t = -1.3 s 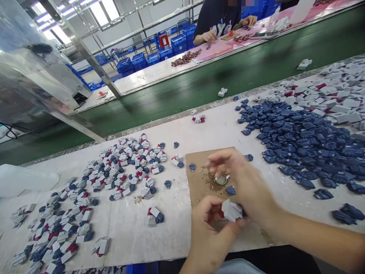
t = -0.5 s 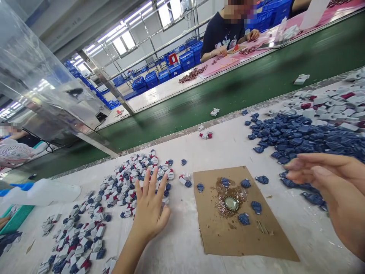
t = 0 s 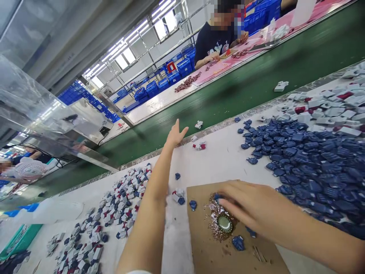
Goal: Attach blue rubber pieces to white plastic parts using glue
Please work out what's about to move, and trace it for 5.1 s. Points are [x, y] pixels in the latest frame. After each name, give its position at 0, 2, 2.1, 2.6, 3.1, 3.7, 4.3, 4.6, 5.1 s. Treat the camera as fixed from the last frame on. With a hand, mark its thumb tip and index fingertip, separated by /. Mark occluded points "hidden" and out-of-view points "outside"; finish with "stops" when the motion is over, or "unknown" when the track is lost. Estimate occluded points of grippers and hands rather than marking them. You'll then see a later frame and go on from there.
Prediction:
white and red plastic part: [199, 125] [187, 251] [186, 249] [187, 253] [197, 261] [206, 264] hidden hidden hidden
blue rubber piece: hidden [223, 217] [223, 213] [213, 240] [210, 260] [219, 262] hidden hidden hidden
left hand: [186, 130]/[181, 124] [190, 258]/[192, 238] [190, 254]/[190, 235] [192, 261]/[191, 250] [200, 273]/[196, 264] [212, 264]/[210, 239] [196, 265]/[224, 263] [161, 211]/[154, 196] [186, 131]/[182, 128]
right hand: [220, 198]/[221, 201] [221, 222]/[221, 220] [221, 222]/[219, 219] [205, 243]/[220, 250] [200, 266]/[215, 272] [203, 254]/[218, 269] [191, 227]/[180, 241] [244, 184]/[235, 173] [274, 155]/[265, 157]

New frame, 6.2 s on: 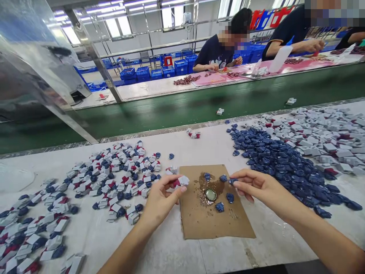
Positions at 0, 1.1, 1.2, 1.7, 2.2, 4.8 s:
white and red plastic part: [181, 182] [190, 193] [191, 194] [192, 200] [197, 213] hidden
white and red plastic part: [220, 111] [220, 111] [220, 111] [220, 111] [220, 111] [139, 121]
blue rubber piece: [233, 181] [205, 197] [204, 198] [203, 202] [207, 212] hidden
left hand: [187, 185]/[184, 176] [196, 198]/[191, 193] [197, 199]/[191, 193] [198, 206]/[190, 195] [203, 218]/[192, 203] [151, 118]/[147, 116]
right hand: [231, 180]/[228, 181] [203, 195]/[206, 201] [201, 198]/[205, 204] [200, 201]/[209, 213] [205, 214]/[214, 227] unknown

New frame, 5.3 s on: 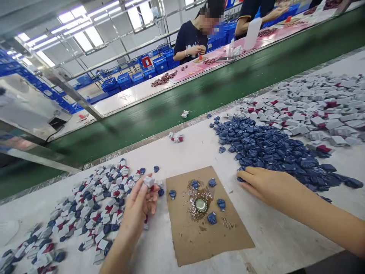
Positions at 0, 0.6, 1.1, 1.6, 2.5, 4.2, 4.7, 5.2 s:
white and red plastic part: [148, 182] [155, 204] [162, 213] [166, 207] [167, 204] hidden hidden hidden
white and red plastic part: [185, 114] [185, 114] [185, 114] [185, 114] [185, 114] [185, 114] [109, 142] [175, 203]
blue rubber piece: [241, 178] [232, 192] [227, 186] [226, 176] [205, 207] hidden hidden hidden
left hand: [149, 182]/[150, 173] [166, 206]/[166, 192] [163, 209]/[167, 205] [171, 214]/[169, 207] [172, 209]/[171, 204] [110, 186]/[100, 175] [115, 141]/[112, 139] [181, 207]/[176, 206]
right hand: [242, 178]/[243, 182] [231, 201]/[237, 193] [230, 191]/[233, 193] [225, 175]/[225, 173] [206, 206]/[206, 212] unknown

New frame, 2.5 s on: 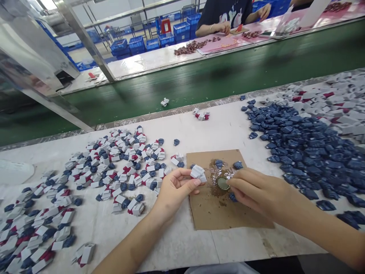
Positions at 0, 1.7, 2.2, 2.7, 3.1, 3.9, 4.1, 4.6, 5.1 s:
white and red plastic part: [165, 102] [165, 102] [128, 102] [204, 177] [203, 180] [191, 167] [191, 167] [204, 177] [211, 185]
blue rubber piece: hidden hidden hidden hidden hidden [238, 184] [225, 181] [220, 182] [239, 175]
left hand: [207, 178]/[197, 175] [131, 146]/[119, 134] [132, 104]/[128, 102] [216, 178]/[203, 178] [211, 191]/[213, 174] [201, 170]/[191, 167] [194, 169]/[192, 164] [202, 176]/[194, 163] [217, 192]/[215, 183]

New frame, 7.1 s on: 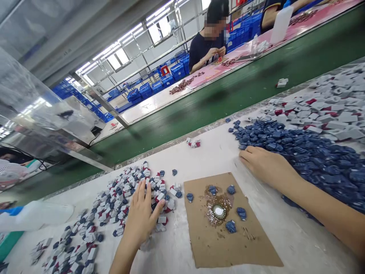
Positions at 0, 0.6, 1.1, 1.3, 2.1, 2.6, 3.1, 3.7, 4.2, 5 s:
white and red plastic part: hidden [250, 110] [227, 131] [193, 174] [187, 227] [196, 247] [208, 247] hidden hidden hidden
white and red plastic part: [282, 82] [282, 82] [282, 82] [282, 82] [282, 82] [282, 82] [282, 82] [282, 82] [282, 82] [192, 152]
blue rubber piece: hidden [250, 163] [259, 150] [222, 210] [200, 223] [210, 243] [217, 245] hidden hidden hidden
left hand: [162, 198]/[151, 182] [256, 113]/[253, 108] [233, 134]/[228, 130] [196, 176]/[201, 165] [191, 235]/[184, 216] [200, 251]/[190, 235] [210, 249]/[204, 235] [165, 223]/[158, 207] [165, 194]/[167, 175] [195, 152]/[193, 153]
right hand: [243, 157]/[242, 164] [260, 165]/[251, 168] [257, 158]/[250, 158] [229, 205]/[223, 210] [199, 225]/[197, 224] [211, 244]/[217, 257] [214, 242]/[222, 257] [271, 175]/[261, 173] unknown

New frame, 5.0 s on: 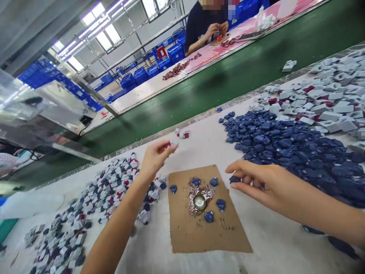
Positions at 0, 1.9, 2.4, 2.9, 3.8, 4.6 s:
white and red plastic part: [173, 145] [149, 216] hidden hidden hidden hidden
white and red plastic part: [289, 66] [289, 66] [289, 66] [242, 84] [138, 237] [144, 237]
blue rubber piece: hidden hidden hidden hidden [235, 149] [198, 208]
left hand: [178, 144]/[177, 145] [151, 218]/[141, 200] [217, 99]/[214, 91] [233, 89]/[228, 88] [160, 225]/[167, 210] [157, 231]/[165, 215]
right hand: [232, 181]/[228, 180] [230, 188]/[222, 175] unknown

